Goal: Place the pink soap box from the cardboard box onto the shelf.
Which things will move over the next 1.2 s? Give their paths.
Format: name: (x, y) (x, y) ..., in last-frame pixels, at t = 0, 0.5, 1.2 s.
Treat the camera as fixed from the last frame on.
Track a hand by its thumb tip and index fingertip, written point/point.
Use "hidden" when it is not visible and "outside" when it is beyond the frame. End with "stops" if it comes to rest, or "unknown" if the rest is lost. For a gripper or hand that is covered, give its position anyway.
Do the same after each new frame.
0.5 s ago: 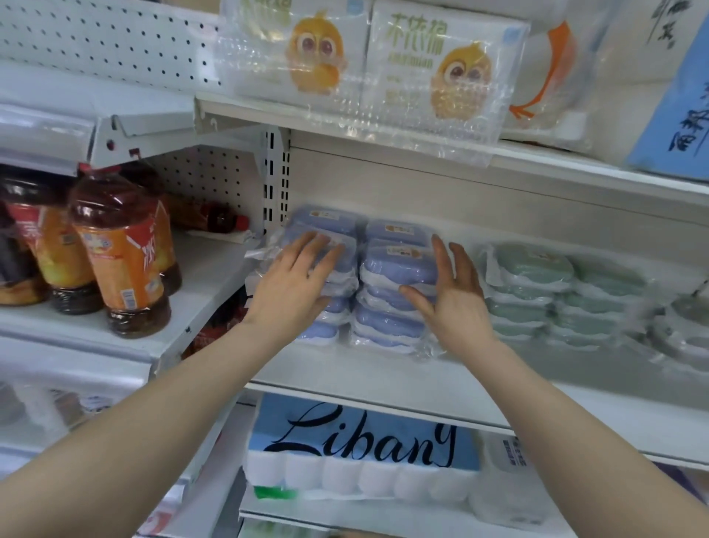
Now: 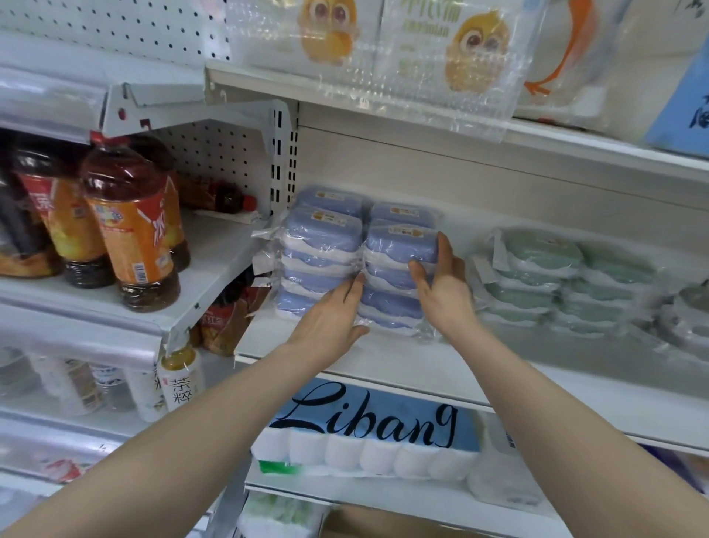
left hand: (368, 324)/(360, 269) (327, 280)/(335, 230) (326, 270)/(335, 226)
right hand: (417, 261)/(444, 233) (395, 273)/(397, 245) (402, 263)/(404, 238)

